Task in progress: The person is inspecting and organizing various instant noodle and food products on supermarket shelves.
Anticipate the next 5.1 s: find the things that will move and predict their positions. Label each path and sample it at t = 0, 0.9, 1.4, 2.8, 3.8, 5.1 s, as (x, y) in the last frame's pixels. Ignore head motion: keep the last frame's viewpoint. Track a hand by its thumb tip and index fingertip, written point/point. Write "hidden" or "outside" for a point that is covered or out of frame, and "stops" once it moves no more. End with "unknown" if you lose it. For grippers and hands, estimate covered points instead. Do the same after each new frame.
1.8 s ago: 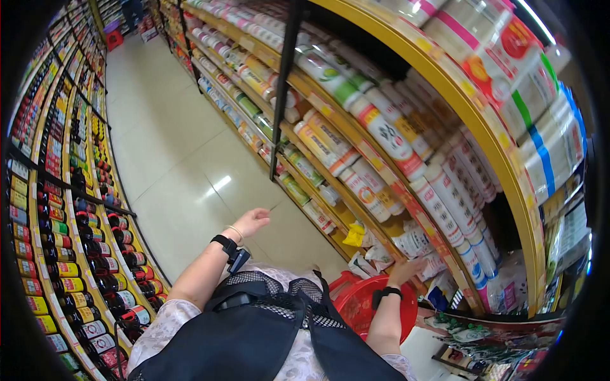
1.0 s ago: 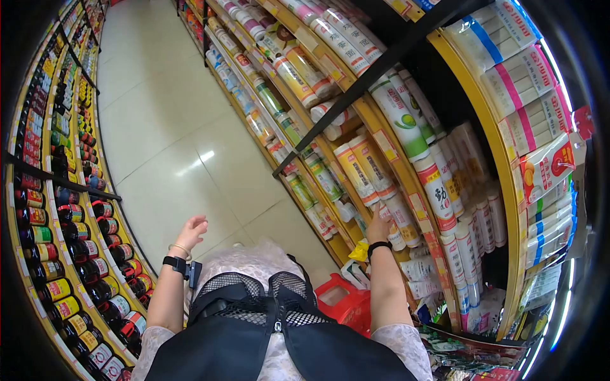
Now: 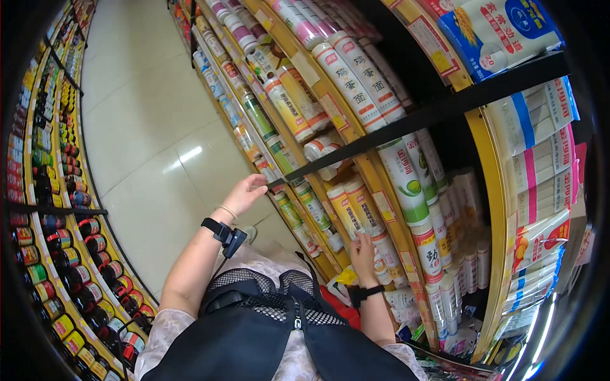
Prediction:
yellow and white noodle roll: (335, 168) (333, 164) (348, 177) (310, 193) (346, 190) (329, 152)
left hand: (266, 185)/(266, 175) (218, 138)/(221, 133) (222, 131)/(226, 126) (304, 166)/(310, 173) (270, 144)/(277, 147) (196, 113)/(208, 112)
right hand: (349, 228)/(355, 214) (339, 153)/(342, 154) (358, 174)/(355, 171) (297, 250)/(322, 218) (345, 199)/(352, 187) (349, 141)/(353, 142)

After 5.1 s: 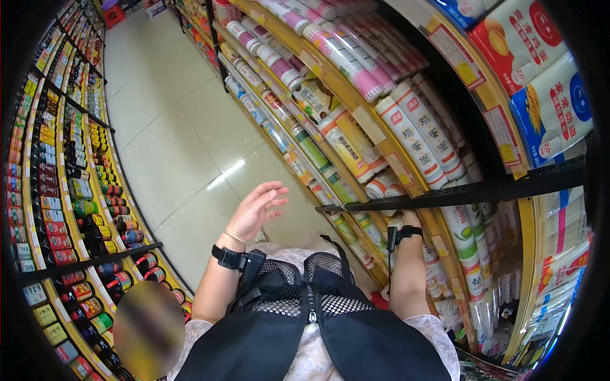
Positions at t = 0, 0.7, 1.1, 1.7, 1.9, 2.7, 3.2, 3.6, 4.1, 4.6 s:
green bear-shaped noodle bag: (313, 100) (313, 100) (311, 98) (310, 103) (306, 96) (267, 81) (233, 57) (227, 49) (229, 50) (239, 73)
left hand: (272, 189)/(282, 182) (200, 141)/(209, 137) (194, 100)/(202, 100) (216, 59)/(224, 63) (230, 57)/(238, 63) (238, 94)/(253, 74) (217, 55)/(230, 57) (206, 38)/(217, 43) (203, 34)/(221, 37) (206, 35)/(217, 31)
right hand: (408, 177)/(411, 175) (333, 185)/(333, 182) (318, 87)/(329, 79) (325, 92)/(333, 87) (314, 92)/(319, 87) (282, 76)/(280, 69) (248, 22)/(255, 7) (216, 48)/(240, 41) (242, 41)/(242, 47) (238, 62)/(254, 62)

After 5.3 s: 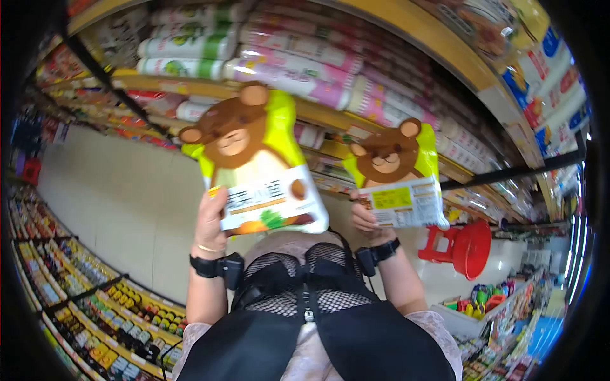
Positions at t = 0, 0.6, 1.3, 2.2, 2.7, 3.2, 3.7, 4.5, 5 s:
green bear-shaped noodle bag: (396, 177) (379, 162) (349, 156) (339, 143) (340, 147) (325, 146) (330, 143) hidden hidden
green bear-shaped noodle bag: (255, 162) (189, 203) (193, 199) (192, 218) (201, 210) (192, 211) (203, 203) (345, 174) (346, 146)
left hand: (222, 188)/(231, 175) (189, 194)/(214, 177) (190, 203)/(210, 183) (186, 234)/(201, 208) (193, 223)/(204, 205) (184, 225)/(196, 213) (190, 225)/(201, 213) (296, 187)/(290, 176) (250, 210)/(253, 200)
right hand: (383, 189)/(354, 192) (371, 179)/(337, 192) (361, 153)/(368, 148) (350, 157)/(352, 142) (346, 162)/(343, 146) (329, 140)/(335, 125) (333, 144)/(338, 129) (351, 172)/(348, 163) (356, 147)/(361, 149)

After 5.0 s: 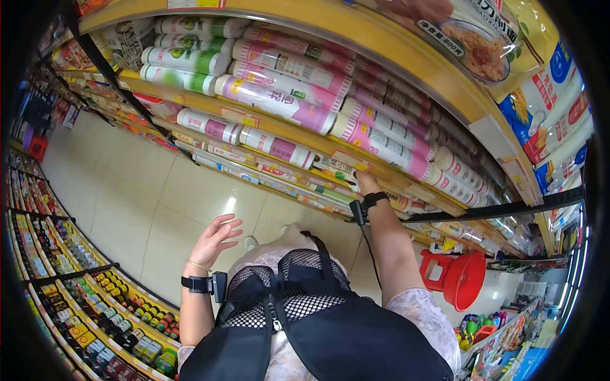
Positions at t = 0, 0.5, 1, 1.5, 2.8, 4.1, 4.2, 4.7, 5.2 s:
green bear-shaped noodle bag: (338, 169) (330, 169) (334, 171) (321, 168) (306, 167) hidden hidden hidden hidden
left hand: (228, 223)/(233, 214) (222, 227)/(226, 218) (221, 223)/(226, 214) (216, 222)/(223, 214) (127, 230)/(135, 225) (79, 171)/(86, 168) (75, 173)/(81, 170) (65, 185)/(70, 182) (59, 175)/(63, 173)
right hand: (350, 170)/(355, 172) (344, 170)/(348, 169) (332, 196)/(330, 177) (327, 168)/(325, 151) (266, 163)/(269, 145) (161, 107)/(173, 88) (159, 108)/(166, 87) (111, 128)/(106, 116) (103, 94)/(103, 77)

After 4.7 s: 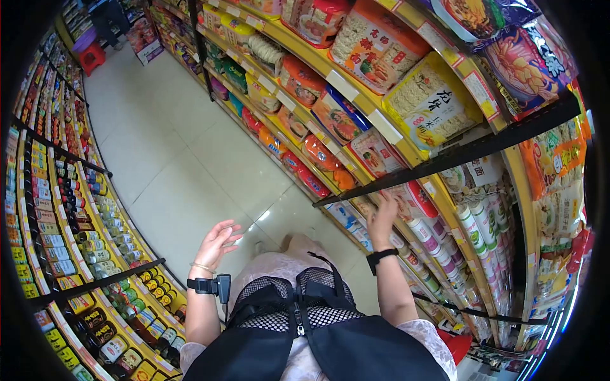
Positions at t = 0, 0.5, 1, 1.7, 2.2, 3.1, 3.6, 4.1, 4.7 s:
blue and orange Lanzhou noodle pack: (340, 115) (334, 115) (338, 119) (324, 121) (301, 120) (267, 98) (275, 101) (280, 103) (285, 105)
left hand: (229, 226)/(233, 219) (206, 195)/(210, 190) (232, 138)/(236, 137) (218, 106)/(226, 108) (235, 103)/(247, 87) (220, 89)/(232, 78) (228, 88)/(241, 86) (234, 89)/(246, 84) (238, 94)/(251, 85)
right hand: (374, 207)/(380, 191) (344, 126)/(359, 109) (344, 131)/(357, 115) (335, 137)/(345, 120) (302, 124)/(324, 109) (267, 97)/(289, 91) (280, 92)/(305, 83) (289, 98)/(312, 90) (293, 102)/(317, 95)

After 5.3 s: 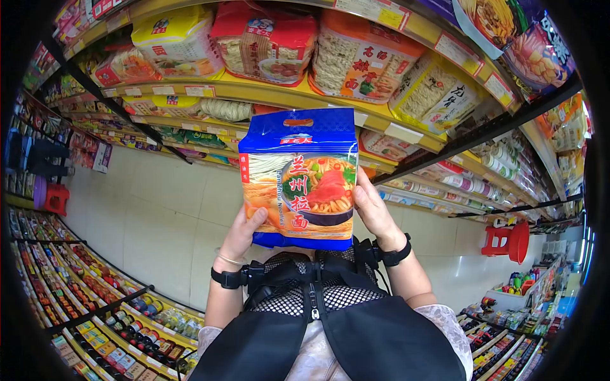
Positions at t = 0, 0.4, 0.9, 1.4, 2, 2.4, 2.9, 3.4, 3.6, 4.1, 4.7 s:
blue and orange Lanzhou noodle pack: (300, 181) (298, 184) (302, 184) (300, 187) (249, 197) (284, 203) (318, 191) (343, 148) (343, 141) stops
left hand: (262, 207)/(266, 189) (256, 198)/(265, 187) (263, 202)/(268, 187) (252, 187)/(265, 175) (234, 200)/(273, 198) (252, 204)/(257, 191) (283, 191)/(280, 184) (257, 211)/(255, 203) (249, 223)/(249, 216) (262, 222)/(261, 214) (255, 222)/(256, 215)
right hand: (352, 186)/(344, 156) (348, 185)/(340, 160) (357, 183)/(347, 163) (357, 187)/(347, 159) (316, 218)/(283, 202) (322, 205)/(318, 164) (340, 169)/(329, 170) (365, 130)/(370, 123) (362, 128)/(368, 118) (356, 128)/(358, 117) (364, 136)/(368, 124)

